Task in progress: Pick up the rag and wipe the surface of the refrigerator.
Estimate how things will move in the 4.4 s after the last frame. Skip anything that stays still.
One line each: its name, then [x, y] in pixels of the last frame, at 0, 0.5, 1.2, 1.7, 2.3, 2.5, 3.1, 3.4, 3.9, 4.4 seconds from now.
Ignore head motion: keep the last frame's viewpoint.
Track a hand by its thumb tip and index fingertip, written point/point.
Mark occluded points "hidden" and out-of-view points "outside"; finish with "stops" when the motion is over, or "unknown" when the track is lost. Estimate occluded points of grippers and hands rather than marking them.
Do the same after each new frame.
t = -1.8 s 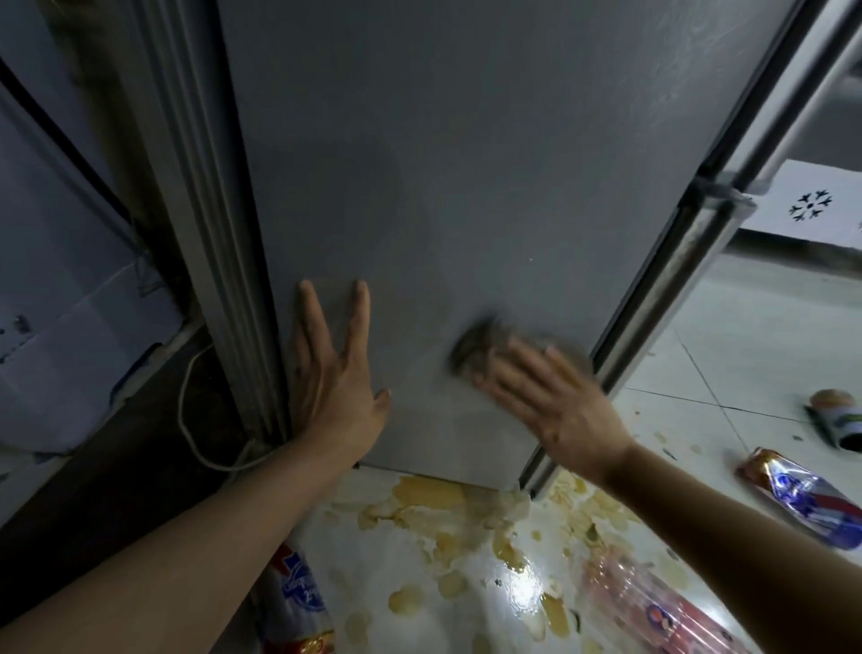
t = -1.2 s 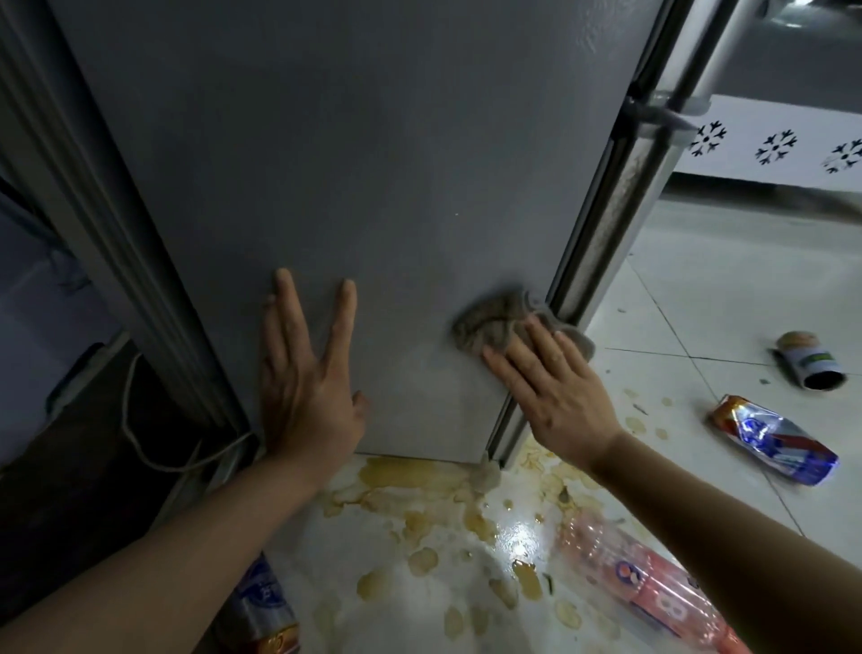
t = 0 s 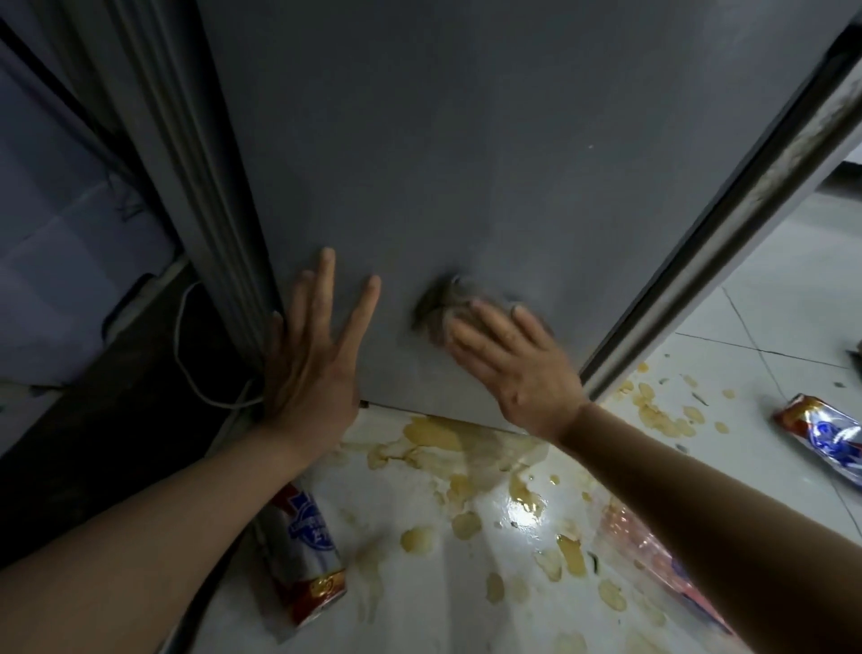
gray-brown rag: [461, 305] [400, 295] [333, 333] [303, 315] [334, 381] [429, 397] [461, 402] [440, 382] [516, 393] [446, 406]
left hand: [342, 377]/[371, 275] [306, 373]/[315, 275] [285, 368]/[243, 271] [244, 389]/[217, 319] [270, 398]/[258, 326] [300, 402]/[284, 321] [334, 416]/[306, 341] [342, 411]/[310, 336] [376, 423]/[343, 345] [392, 437]/[372, 355]
right hand: [484, 363]/[441, 330] [418, 349]/[380, 316] [356, 370]/[319, 346] [328, 367]/[296, 340] [364, 422]/[316, 402] [471, 436]/[429, 421] [495, 430]/[448, 413] [478, 415]/[427, 393] [546, 434]/[510, 407] [475, 443]/[424, 429]

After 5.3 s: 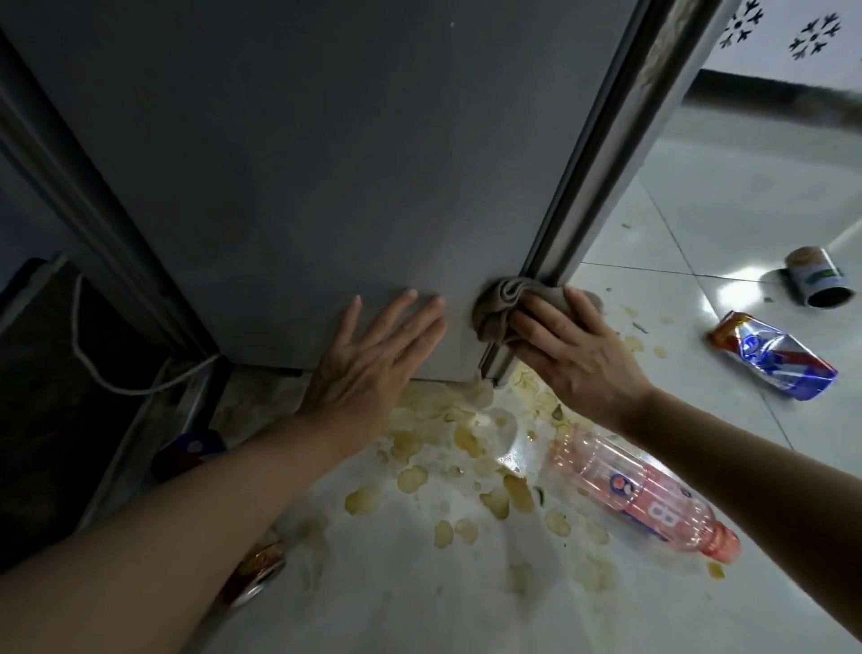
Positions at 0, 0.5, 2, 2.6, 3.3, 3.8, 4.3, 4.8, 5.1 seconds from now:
gray-brown rag: [519, 305] [497, 386] [532, 311] [647, 96] outside hidden hidden hidden hidden
left hand: [379, 365]/[443, 306] [374, 376]/[444, 316] [428, 280]/[523, 213] [467, 139]/outside outside unknown
right hand: [554, 345]/[517, 330] [515, 426]/[491, 402] [527, 301]/[564, 296] [654, 52]/[716, 16] outside unknown

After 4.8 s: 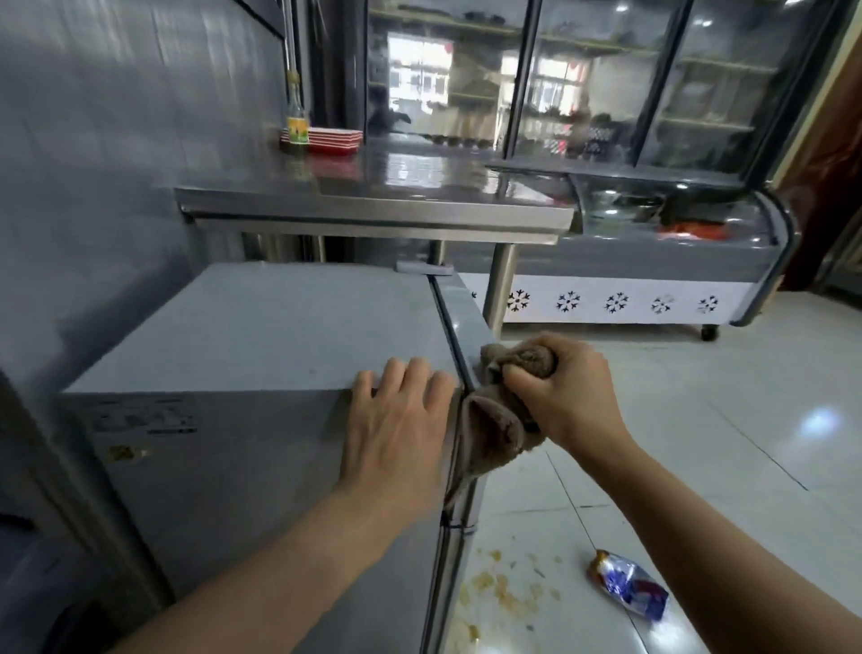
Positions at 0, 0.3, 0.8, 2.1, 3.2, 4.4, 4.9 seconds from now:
gray-brown rag: [498, 405] [594, 406] outside outside [622, 250] [452, 284] [447, 286]
left hand: [418, 441]/[434, 404] [432, 406]/[454, 358] [675, 227]/[666, 155] [818, 192]/[751, 172] [706, 305]/[639, 292] [524, 400]/[485, 368] [489, 383]/[481, 365]
right hand: [508, 370]/[508, 363] [589, 388]/[573, 354] outside outside [643, 257]/[599, 245] [472, 306]/[448, 287] [451, 307]/[449, 275]

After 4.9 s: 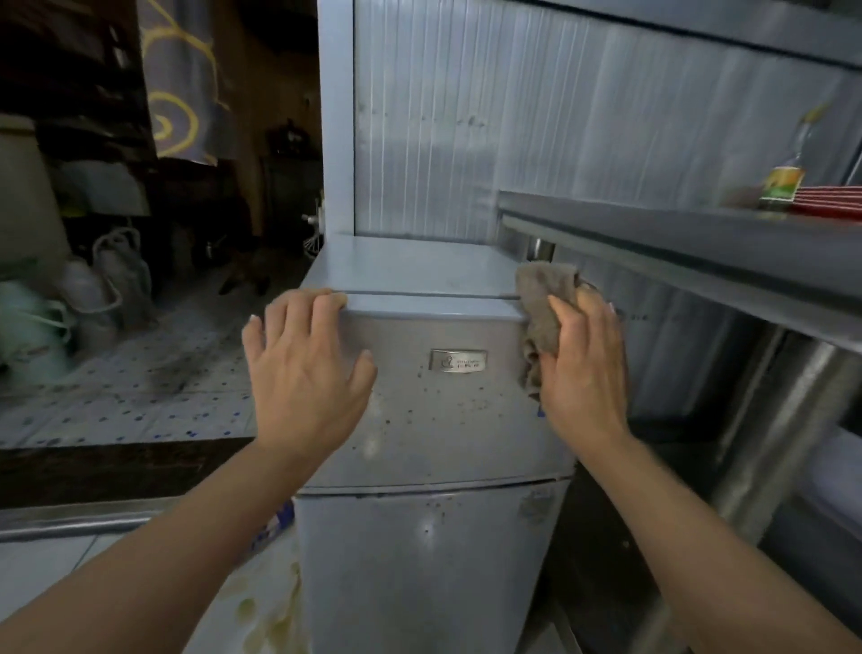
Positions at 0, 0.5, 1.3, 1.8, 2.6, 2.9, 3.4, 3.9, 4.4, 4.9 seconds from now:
gray-brown rag: [547, 310] [595, 337] [526, 395] [510, 346] [432, 357] [541, 384] [388, 330] [337, 305] [287, 307] [336, 427]
left hand: [362, 354]/[338, 301] [344, 340]/[337, 300] [348, 339]/[335, 297] [344, 337]/[337, 295] [333, 332]/[338, 291] [331, 332]/[338, 293] [290, 336]/[311, 289] [263, 374]/[250, 310] [234, 412]/[214, 349] [250, 453]/[243, 398]
right hand: [542, 344]/[561, 299] [551, 346]/[615, 306] [472, 435]/[512, 389] [463, 384]/[505, 339] [397, 410]/[397, 363] [493, 419]/[530, 374] [374, 392]/[353, 343] [325, 364]/[304, 317] [296, 373]/[264, 330] [371, 461]/[319, 441]

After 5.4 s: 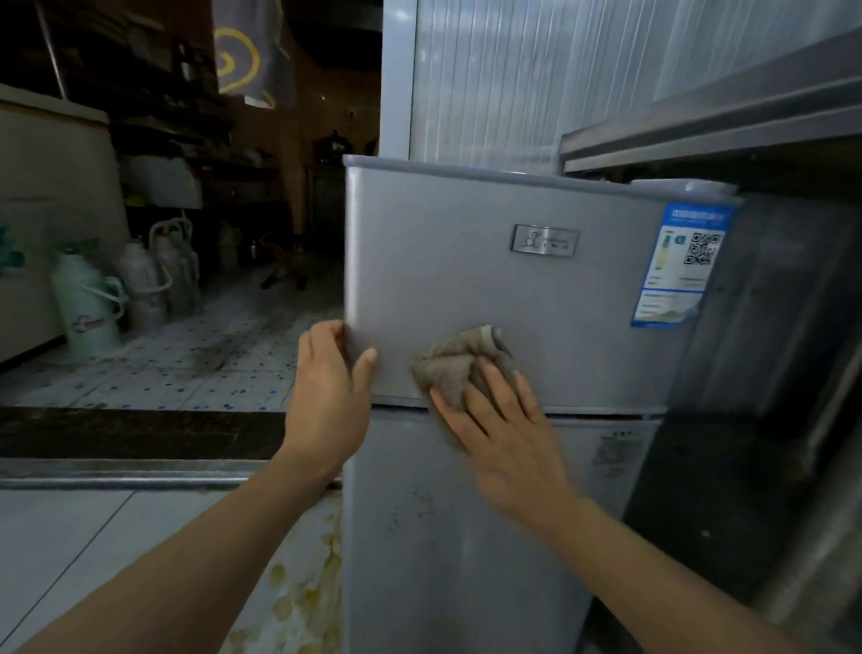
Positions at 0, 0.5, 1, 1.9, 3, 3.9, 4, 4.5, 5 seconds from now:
gray-brown rag: [463, 364] [660, 344] [438, 378] [612, 432] [579, 426] [360, 384] [361, 405] [390, 467] [437, 529]
left hand: [368, 344]/[350, 327] [366, 344]/[354, 332] [367, 344]/[354, 340] [352, 395]/[354, 398] [356, 395]/[357, 403] [276, 441]/[290, 424] [274, 448]/[289, 430] [304, 480]/[316, 459] [369, 486]/[348, 483]
right hand: [470, 424]/[438, 376] [593, 379]/[656, 325] [423, 443]/[410, 386] [565, 437]/[593, 422] [533, 443]/[556, 422] [345, 429]/[335, 414] [347, 450]/[340, 437] [431, 503]/[388, 479] [484, 567]/[454, 545]

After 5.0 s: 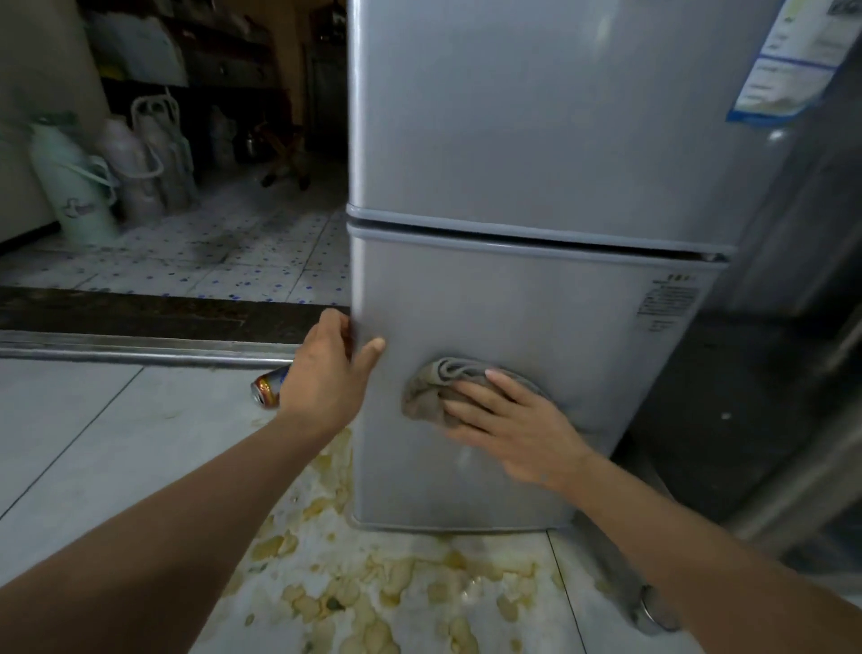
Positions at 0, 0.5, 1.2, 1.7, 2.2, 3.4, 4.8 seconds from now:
gray-brown rag: [451, 388] [519, 373] [671, 290] [607, 420] [613, 364] [381, 407] [426, 399]
left hand: [379, 335]/[356, 332] [377, 334]/[358, 333] [377, 336]/[354, 337] [377, 337]/[359, 337] [363, 386]/[356, 382] [323, 429]/[348, 398] [328, 467]/[348, 435]
right hand: [500, 424]/[468, 405] [556, 424]/[506, 385] [606, 303]/[685, 255] [581, 412]/[644, 396] [549, 394]/[590, 348] [413, 445]/[379, 419] [442, 425]/[403, 408]

